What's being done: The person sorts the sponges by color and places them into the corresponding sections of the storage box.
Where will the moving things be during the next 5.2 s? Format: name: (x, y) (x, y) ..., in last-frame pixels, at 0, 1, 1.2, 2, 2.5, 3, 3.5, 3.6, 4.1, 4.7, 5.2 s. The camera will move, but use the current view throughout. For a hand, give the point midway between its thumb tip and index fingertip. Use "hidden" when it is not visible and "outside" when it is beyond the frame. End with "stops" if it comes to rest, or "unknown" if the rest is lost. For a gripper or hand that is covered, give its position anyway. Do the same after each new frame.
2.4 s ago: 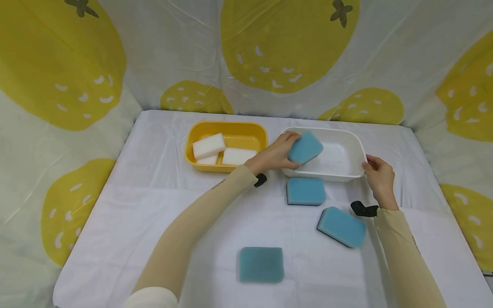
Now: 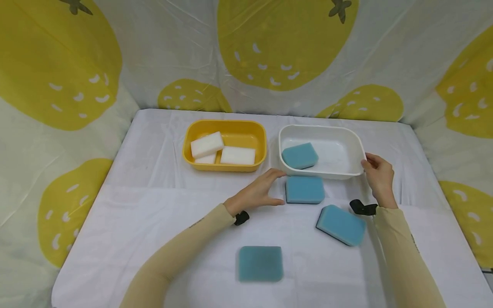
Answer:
blue sponge: (304, 190) (304, 190) (305, 189) (304, 193) (310, 185) (314, 159) (320, 154) (321, 154) (329, 156) (329, 160) (330, 160)
left hand: (292, 189) (298, 189) (298, 189) (298, 190) (300, 183) (305, 159) (313, 152) (314, 152) (324, 154) (328, 156) (328, 159)

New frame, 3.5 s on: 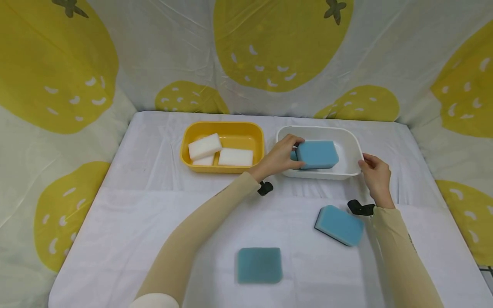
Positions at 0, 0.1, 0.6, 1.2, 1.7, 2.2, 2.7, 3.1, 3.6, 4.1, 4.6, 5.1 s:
blue sponge: (317, 155) (318, 155) (326, 156) (326, 160) stops
left hand: (311, 153) (312, 153) (321, 154) (325, 156) (325, 160) (334, 176) (336, 194) (333, 206) (333, 215) (335, 218) (334, 217) (331, 214)

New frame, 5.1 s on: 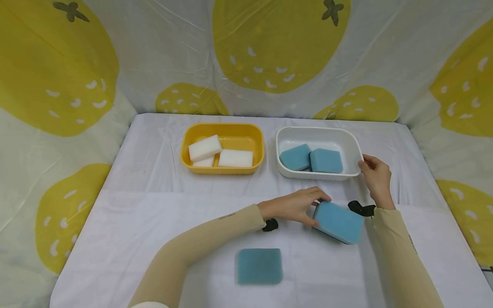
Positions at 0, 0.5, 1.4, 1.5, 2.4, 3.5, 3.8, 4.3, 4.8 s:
blue sponge: (338, 222) (337, 208) (309, 145) (308, 143) (297, 140) stops
left hand: (331, 215) (327, 199) (301, 143) (300, 140) (295, 134) (291, 147) (281, 153) (266, 181) (262, 226)

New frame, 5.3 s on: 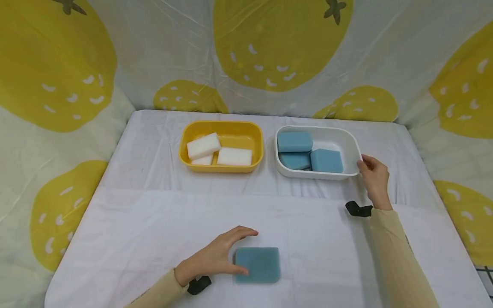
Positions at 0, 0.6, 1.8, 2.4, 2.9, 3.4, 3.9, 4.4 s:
blue sponge: (258, 265) (258, 265) (261, 240) (294, 168) (315, 146) (324, 139) (333, 136) (335, 139)
left hand: (259, 255) (260, 266) (262, 240) (294, 169) (314, 145) (325, 136) (336, 132) (343, 131)

